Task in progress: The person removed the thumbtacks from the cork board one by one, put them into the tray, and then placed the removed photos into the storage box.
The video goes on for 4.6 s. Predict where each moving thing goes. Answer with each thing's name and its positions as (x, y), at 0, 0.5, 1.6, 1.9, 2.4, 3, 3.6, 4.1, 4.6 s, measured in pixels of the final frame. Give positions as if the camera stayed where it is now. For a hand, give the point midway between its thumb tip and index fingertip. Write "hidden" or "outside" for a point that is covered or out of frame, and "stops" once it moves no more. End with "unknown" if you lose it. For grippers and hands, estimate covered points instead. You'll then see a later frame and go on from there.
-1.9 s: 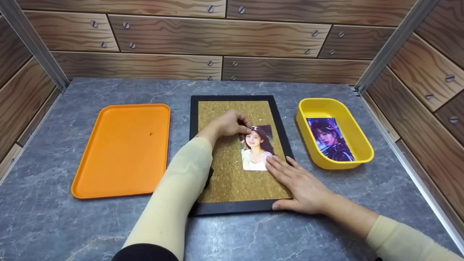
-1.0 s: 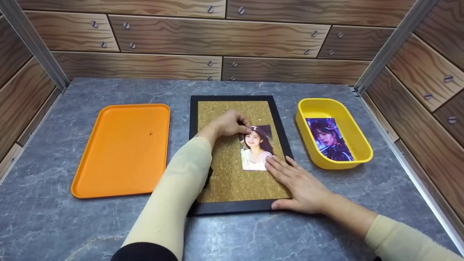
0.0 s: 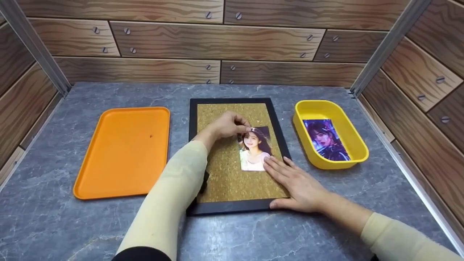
small silver thumbtack: (249, 129) (247, 124) (212, 109) (203, 105) (182, 99) (154, 104) (138, 115) (136, 130) (138, 134)
left hand: (256, 134) (253, 129) (220, 114) (210, 109) (191, 105) (164, 110) (149, 120) (147, 133) (148, 137)

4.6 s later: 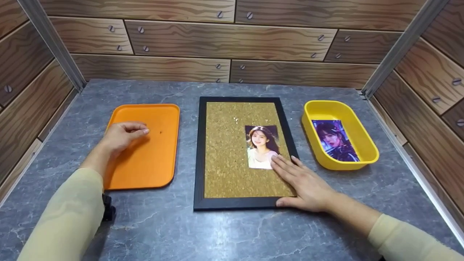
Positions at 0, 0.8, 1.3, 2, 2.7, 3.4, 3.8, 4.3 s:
small silver thumbtack: (149, 130) (151, 136) (153, 140) stops
left hand: (159, 133) (162, 140) (162, 141) (163, 138) (168, 117) (217, 106) (240, 112) (249, 121)

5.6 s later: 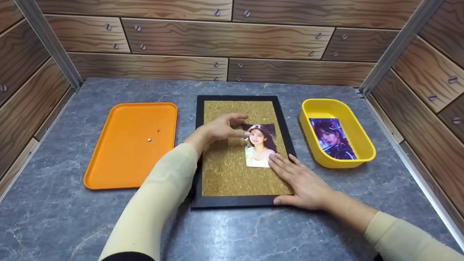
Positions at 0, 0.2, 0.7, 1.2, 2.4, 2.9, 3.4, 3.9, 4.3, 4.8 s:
left hand: (254, 130) (254, 130) (255, 128) (256, 124) (258, 127) (258, 130) (258, 138) (258, 141) stops

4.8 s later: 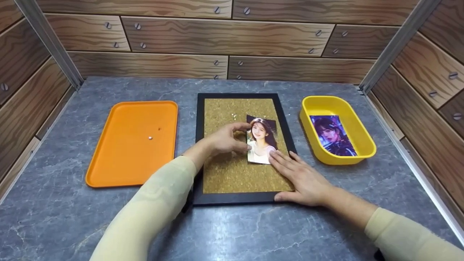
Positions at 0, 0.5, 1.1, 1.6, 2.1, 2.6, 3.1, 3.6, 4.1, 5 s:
photo of a woman in a white top: (262, 140) (261, 139) (257, 135) (249, 122) (245, 114) (247, 112) (251, 112) (264, 112) (276, 109) (295, 107)
left hand: (257, 141) (256, 141) (252, 137) (244, 125) (239, 117) (241, 116) (245, 116) (256, 116) (267, 113) (286, 111)

